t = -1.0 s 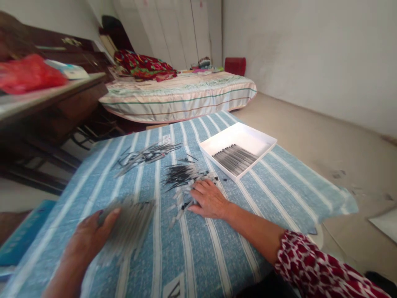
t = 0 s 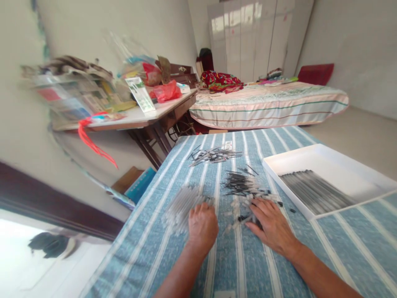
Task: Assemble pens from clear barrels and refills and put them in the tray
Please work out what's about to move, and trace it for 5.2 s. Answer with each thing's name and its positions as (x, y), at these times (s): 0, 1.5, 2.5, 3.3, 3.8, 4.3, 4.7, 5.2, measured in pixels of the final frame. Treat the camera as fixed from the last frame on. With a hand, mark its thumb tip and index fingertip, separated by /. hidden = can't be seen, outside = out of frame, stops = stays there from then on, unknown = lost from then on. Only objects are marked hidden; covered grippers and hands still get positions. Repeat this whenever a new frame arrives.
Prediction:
clear pen barrel: hidden (229, 223) (221, 214) stops
left hand: (212, 215)/(212, 217) (235, 207)/(236, 211) (225, 202)/(227, 202) stops
right hand: (249, 222)/(248, 209) (247, 219)/(246, 205) (245, 192)/(244, 193) (246, 194)/(245, 193) (245, 194)/(243, 194) (247, 196)/(246, 196) (247, 195)/(245, 196) (249, 192)/(245, 192)

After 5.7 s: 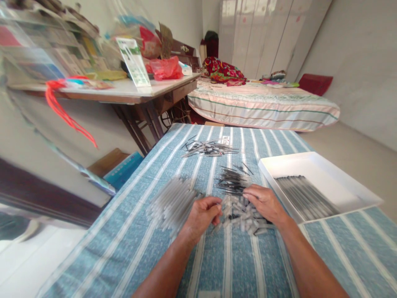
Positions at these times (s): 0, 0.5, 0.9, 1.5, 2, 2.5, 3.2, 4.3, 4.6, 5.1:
clear pen barrel: (215, 213) (216, 213) (217, 216) (220, 218) (218, 210) (213, 201) (213, 204) (216, 210) (218, 211) (222, 212)
black pen refill: (241, 194) (243, 196) (237, 206) (235, 206) (238, 197) (246, 192) (242, 203) (235, 216) (241, 200) (237, 201)
left hand: (222, 206)/(223, 203) (223, 212)/(225, 210) (222, 219)/(226, 220) (230, 219)/(230, 223) (224, 206)/(224, 206) (218, 197)/(218, 193) (218, 199)/(217, 198) (223, 207)/(222, 207) (224, 208)/(223, 209) (229, 215)/(228, 216)
right hand: (246, 194)/(242, 197) (246, 197)/(245, 203) (241, 203)/(243, 211) (230, 209)/(227, 197) (234, 200)/(230, 195) (243, 194)/(239, 193) (237, 204)/(236, 207) (232, 222)/(230, 219) (235, 204)/(233, 204) (238, 203)/(235, 198)

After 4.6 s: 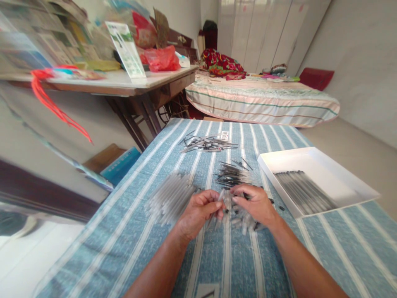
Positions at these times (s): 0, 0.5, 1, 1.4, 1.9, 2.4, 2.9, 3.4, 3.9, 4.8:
clear pen barrel: (216, 206) (221, 207) (224, 210) stops
black pen refill: (239, 195) (236, 197) (233, 203) hidden hidden hidden hidden hidden hidden hidden
left hand: (223, 204)/(222, 204) (227, 211)/(227, 212) (229, 215)/(230, 217) stops
right hand: (234, 199)/(232, 199) (237, 199)/(234, 194) (238, 198)/(235, 199) (237, 202)/(235, 205) (234, 202)/(232, 204) (234, 204)/(232, 207) (233, 201)/(238, 213) (233, 202)/(238, 210) (232, 202)/(236, 209) (232, 204)/(233, 206)

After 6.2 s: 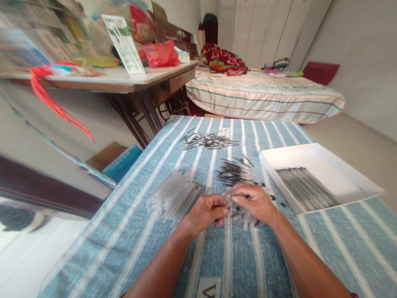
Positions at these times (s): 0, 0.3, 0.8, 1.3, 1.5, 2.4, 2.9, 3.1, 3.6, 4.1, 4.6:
clear pen barrel: (224, 206) (224, 206) (221, 206) (211, 196) (208, 189) (204, 184) (204, 185) stops
left hand: (230, 211)/(229, 214) (229, 210)/(228, 212) (228, 213)/(227, 215) (219, 194)/(214, 198) (213, 188)/(211, 192) (210, 186)/(210, 190) (210, 187)/(210, 187) (210, 186)/(210, 188) (211, 187)/(211, 190) (211, 187)/(211, 190) (209, 186)/(208, 188)
right hand: (234, 199)/(232, 201) (233, 198)/(233, 201) (237, 193)/(234, 196) (238, 192)/(239, 197) (240, 190)/(240, 194) (236, 193)/(236, 197) (232, 200)/(232, 204) (231, 202)/(228, 203) (230, 204)/(228, 206) (230, 203)/(228, 205) (232, 195)/(233, 194)

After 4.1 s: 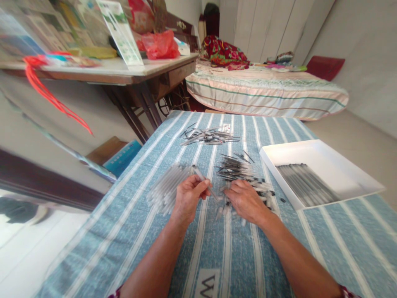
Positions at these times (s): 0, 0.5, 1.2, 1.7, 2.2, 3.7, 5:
clear pen barrel: (203, 180) (201, 180) (198, 179) (199, 180) (199, 181) (203, 183) (289, 173)
left hand: (210, 181)/(210, 184) (209, 180)/(208, 183) (205, 178)/(202, 179) (206, 179)/(202, 179) (205, 180)/(201, 180) (210, 183)/(208, 185) (224, 187)/(220, 184)
right hand: (230, 198)/(227, 199) (232, 190)/(232, 188) (233, 185)/(235, 185) (230, 187)/(233, 188) (228, 190)/(231, 189) (226, 191)/(226, 192) (288, 174)/(283, 175)

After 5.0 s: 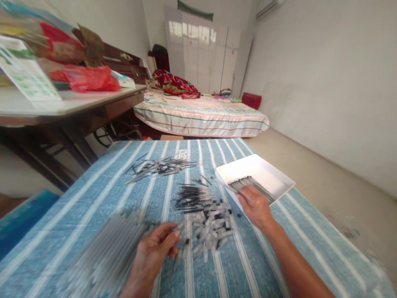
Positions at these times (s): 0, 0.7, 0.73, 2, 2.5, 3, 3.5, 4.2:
clear pen barrel: (239, 194) (257, 190) (257, 189) hidden hidden hidden hidden hidden
clear pen barrel: (175, 230) (175, 230) (176, 230) (174, 239) (174, 239) (173, 239) (169, 240) (169, 239)
black pen refill: hidden hidden hidden hidden hidden (198, 209) (180, 229) (197, 221)
left hand: (181, 231)/(178, 227) (178, 232)/(177, 230) (179, 232)/(178, 230) (180, 238)/(181, 236) (178, 239)/(181, 238) (179, 240)/(181, 239) (177, 234)/(180, 238) (172, 238)/(175, 235)
right hand: (239, 196)/(237, 197) (265, 191)/(266, 196) (265, 191)/(266, 196) (199, 219)/(198, 224) (198, 216)/(197, 219) (202, 215)/(201, 220) (187, 221)/(180, 224) (205, 216)/(199, 217)

